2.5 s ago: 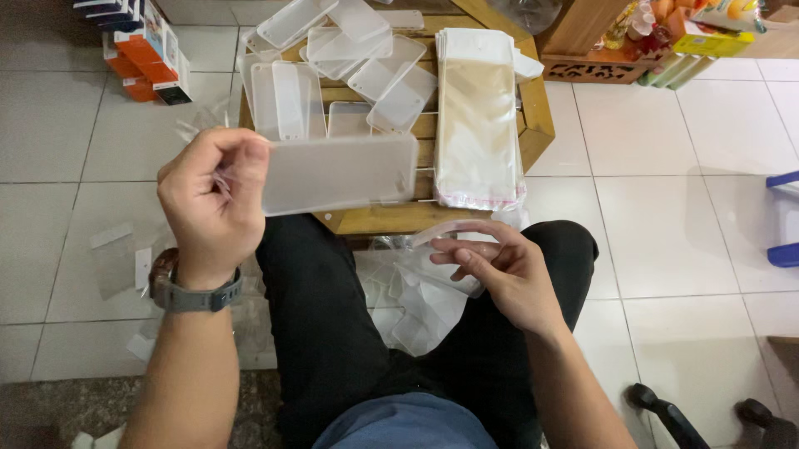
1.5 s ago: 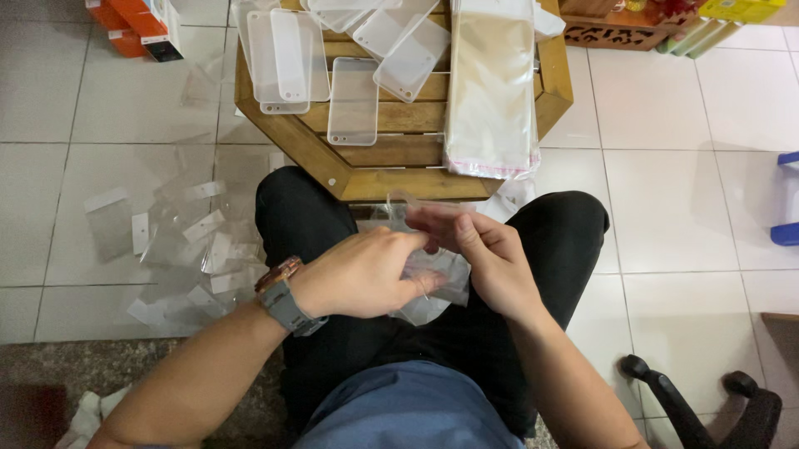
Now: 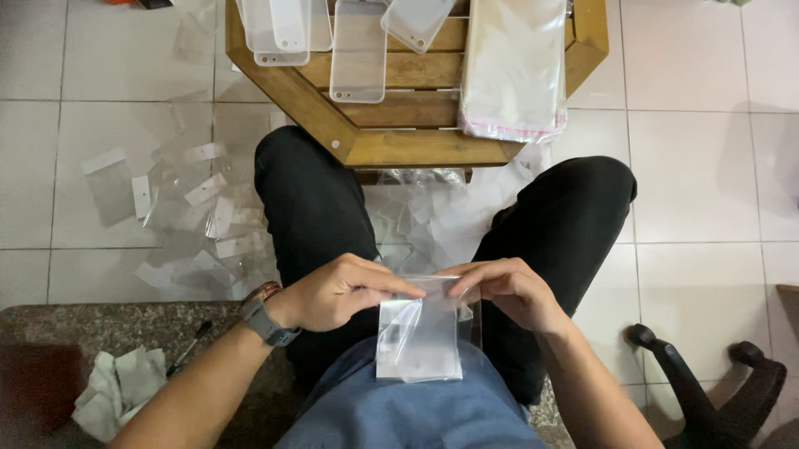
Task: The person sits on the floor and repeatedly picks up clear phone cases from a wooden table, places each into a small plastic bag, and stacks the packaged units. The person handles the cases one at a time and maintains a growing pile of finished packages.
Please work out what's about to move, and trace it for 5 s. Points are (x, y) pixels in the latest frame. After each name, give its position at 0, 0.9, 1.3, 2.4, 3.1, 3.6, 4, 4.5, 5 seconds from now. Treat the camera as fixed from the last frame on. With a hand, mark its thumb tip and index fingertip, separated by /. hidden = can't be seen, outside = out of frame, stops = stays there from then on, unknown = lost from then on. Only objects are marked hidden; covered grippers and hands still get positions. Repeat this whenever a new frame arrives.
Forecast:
clear phone case: (427, 327) (210, 258) hidden hidden hidden hidden hidden hidden hidden
clear phone case: (306, 17) (306, 17) (306, 17) (495, 139) (445, 204) (438, 235) (429, 240) (428, 228) (420, 313)
clear plastic bag with white header: (424, 327) (204, 269) hidden hidden hidden hidden hidden hidden hidden
clear plastic bag with white header: (514, 60) (514, 60) (559, 6) (447, 231) (455, 215) (444, 226) (434, 242) (444, 222) (426, 313)
left hand: (383, 296)/(419, 291) (152, 215)/(131, 221) (247, 97)/(236, 102) (452, 176)/(415, 163) (450, 198)/(450, 140) (448, 233)/(443, 198) (440, 204)/(437, 184) (381, 218)/(390, 187) (392, 269)/(425, 257)
right hand: (486, 288)/(459, 294) (530, 115)/(522, 92) (672, 48)/(659, 52) (481, 192)/(471, 170) (516, 161)/(472, 152) (486, 171)/(449, 161) (451, 207)/(438, 191) (525, 176)/(488, 163) (459, 261)/(440, 254)

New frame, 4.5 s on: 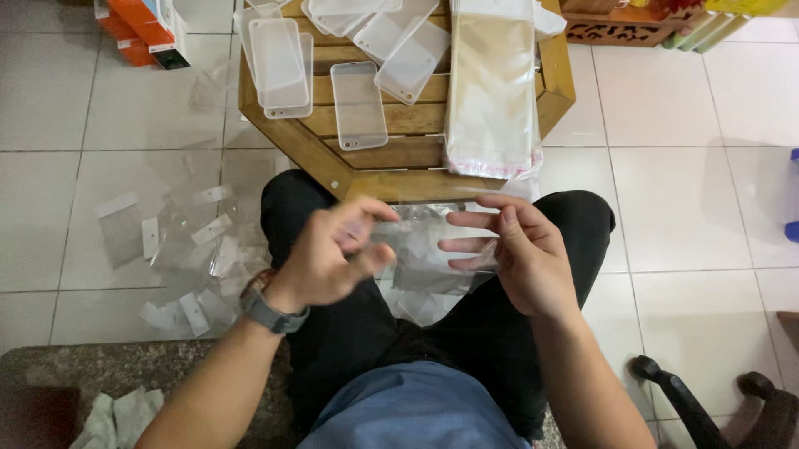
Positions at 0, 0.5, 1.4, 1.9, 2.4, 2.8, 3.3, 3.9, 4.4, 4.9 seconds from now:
clear phone case: (422, 259) (418, 345) (275, 303) hidden hidden hidden hidden hidden hidden hidden
clear phone case: (358, 106) (358, 106) (358, 106) (358, 106) (361, 109) (369, 117) (436, 240) (436, 318) (425, 301) (432, 288)
clear plastic bag with white header: (434, 252) (424, 345) (288, 313) hidden hidden hidden hidden hidden hidden hidden
clear plastic bag with white header: (492, 82) (492, 82) (492, 82) (539, 84) (549, 289) (418, 261) (437, 276) (437, 312) (425, 294) (435, 275)
left hand: (377, 251)/(386, 222) (390, 301)/(421, 289) (249, 278)/(260, 271) (248, 220)/(248, 212) (351, 117)/(337, 124) (337, 155)/(321, 169) (408, 234)/(388, 188) (440, 327)/(433, 280) (424, 265)/(419, 250) (351, 266)/(370, 239)
right hand: (511, 210)/(477, 198) (455, 293)/(437, 286) (479, 199)/(467, 169) (655, 110)/(629, 125) (590, 242)/(572, 234) (465, 240)/(448, 221) (453, 263)/(440, 252) (468, 243)/(427, 231) (438, 264)/(419, 252) (512, 234)/(474, 221)

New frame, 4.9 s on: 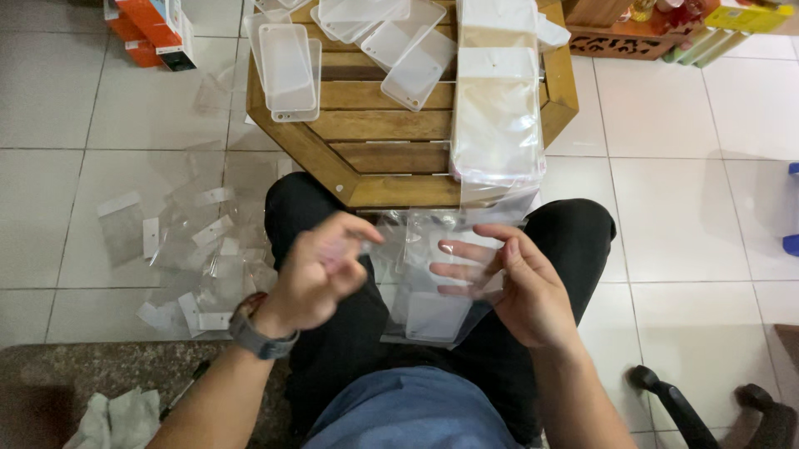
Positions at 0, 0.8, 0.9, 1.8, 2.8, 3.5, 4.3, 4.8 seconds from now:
clear phone case: (434, 293) (426, 390) (424, 381) hidden hidden hidden hidden hidden
clear phone case: (287, 67) (287, 67) (287, 67) (287, 67) (298, 76) (415, 168) (450, 202) (451, 266)
clear plastic bag with white header: (437, 281) (423, 388) (423, 380) hidden hidden hidden hidden hidden
clear plastic bag with white header: hidden hidden hidden hidden (491, 111) (520, 52) (451, 263) (460, 261)
left hand: (353, 270)/(372, 243) (373, 362)/(407, 354) (363, 360)/(390, 356) (189, 215)/(186, 207) (265, 81)/(264, 86) (386, 121)/(384, 130) (408, 165)/(395, 157) (452, 249)/(441, 217)
right hand: (514, 241)/(476, 227) (459, 343)/(445, 339) (455, 335)/(441, 329) (524, 201)/(512, 191) (503, 177)/(518, 175) (522, 72)/(508, 80) (491, 260)/(476, 234) (507, 232)/(465, 221)

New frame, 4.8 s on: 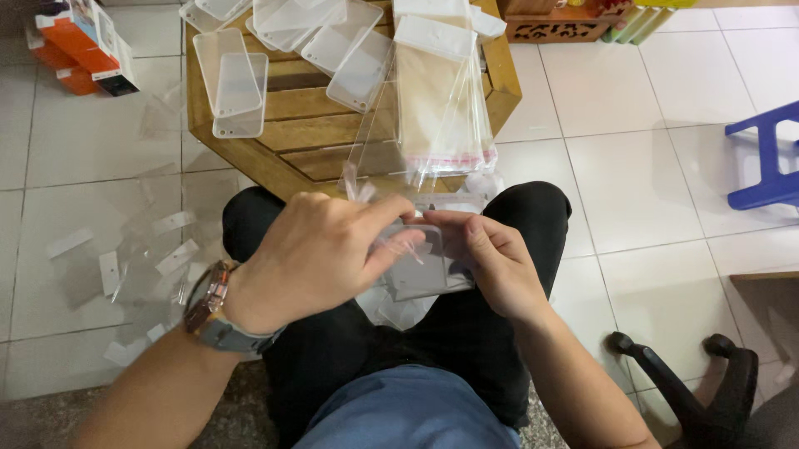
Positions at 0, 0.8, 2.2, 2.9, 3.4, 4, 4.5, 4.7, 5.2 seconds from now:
clear phone case: (416, 262) (406, 284) (383, 369) (276, 345) (186, 327) hidden hidden hidden hidden
clear phone case: (222, 70) (222, 70) (222, 70) (222, 70) (222, 70) (218, 76) (429, 139) (391, 215) (394, 263)
clear plastic bag with white header: (427, 256) (407, 280) (400, 365) (289, 351) (192, 329) hidden hidden hidden hidden
clear plastic bag with white header: hidden hidden hidden hidden (444, 96) (509, 218) (409, 259) (424, 271) (407, 255)
left hand: (416, 245)/(402, 215) (408, 246)/(410, 223) (349, 337)/(380, 323) (242, 310)/(257, 308) (179, 229)/(173, 223) (227, 86)/(219, 101) (375, 192)/(360, 178) (389, 232)/(379, 202) (384, 251)/(373, 227)
right hand: (470, 221)/(429, 216) (424, 245)/(404, 233) (430, 306)/(411, 309) (415, 235)/(399, 212) (487, 103)/(481, 106) (538, 202)/(479, 194) (430, 235)/(420, 200) (434, 244)/(420, 223) (455, 226)/(427, 214)

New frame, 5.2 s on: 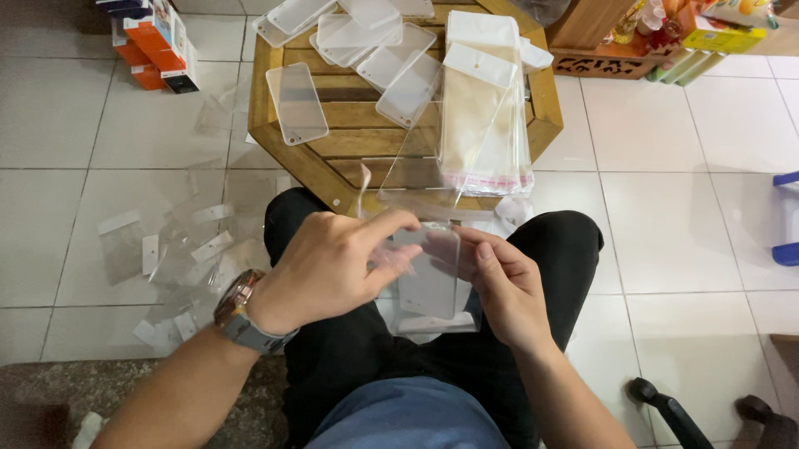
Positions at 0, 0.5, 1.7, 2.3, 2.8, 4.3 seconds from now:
clear phone case: (427, 272) (425, 290) (419, 324) (418, 393) (336, 323) hidden
clear phone case: (297, 104) (297, 104) (297, 104) (297, 104) (297, 104) (376, 100)
clear plastic bag with white header: (433, 268) (424, 289) (427, 313) (431, 409) (347, 335) hidden
clear plastic bag with white header: (439, 140) (439, 140) (439, 140) (439, 140) (439, 140) (502, 253)
left hand: (413, 261)/(404, 237) (429, 270)/(438, 234) (405, 286)/(424, 286) (377, 381)/(412, 363) (296, 294)/(306, 297) (339, 155)/(325, 166)
right hand: (483, 245)/(456, 231) (449, 270)/(438, 242) (485, 272)/(465, 233) (453, 351)/(443, 342) (443, 254)/(429, 223) (510, 244)/(514, 239)

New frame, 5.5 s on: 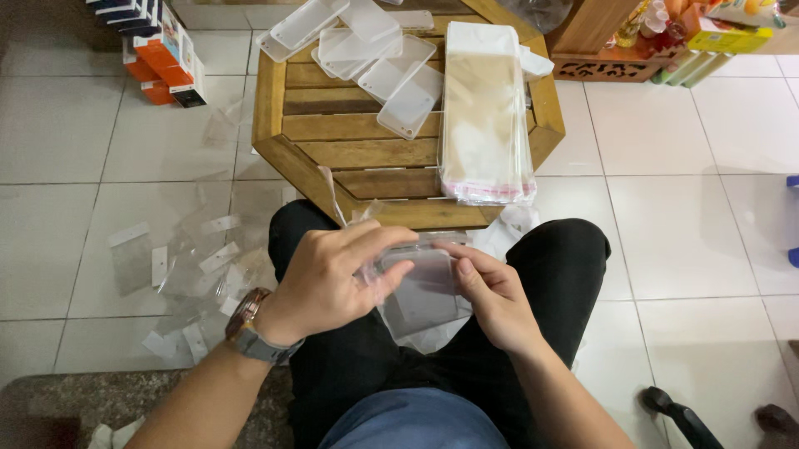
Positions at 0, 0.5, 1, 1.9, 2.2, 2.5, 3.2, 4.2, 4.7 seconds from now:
clear phone case: (422, 284) (421, 303) (412, 306) (425, 391) (425, 404) (387, 365) hidden hidden hidden
clear phone case: (396, 67) (396, 67) (396, 67) (396, 67) (396, 67) (396, 67) (396, 67) (388, 160) (424, 192)
clear plastic bag with white header: (424, 287) (422, 296) (416, 303) (420, 385) (421, 396) (388, 366) hidden hidden hidden
clear plastic bag with white header: (486, 112) (486, 112) (486, 112) (486, 112) (486, 112) (486, 112) (579, 85) (469, 270) (448, 286)
left hand: (409, 272)/(408, 241) (418, 285)/(416, 256) (404, 250)/(399, 248) (380, 343)/(413, 333) (362, 382)/(389, 381) (348, 338)/(353, 339) (337, 156)/(327, 147) (359, 115)/(347, 112) (387, 146)/(359, 137)
right hand: (460, 262)/(436, 249) (450, 259)/(422, 254) (424, 284)/(405, 273) (458, 327)/(439, 325) (460, 369)/(449, 360) (426, 344)/(410, 324) (669, 129)/(635, 137) (488, 265)/(468, 245) (460, 271)/(440, 255)

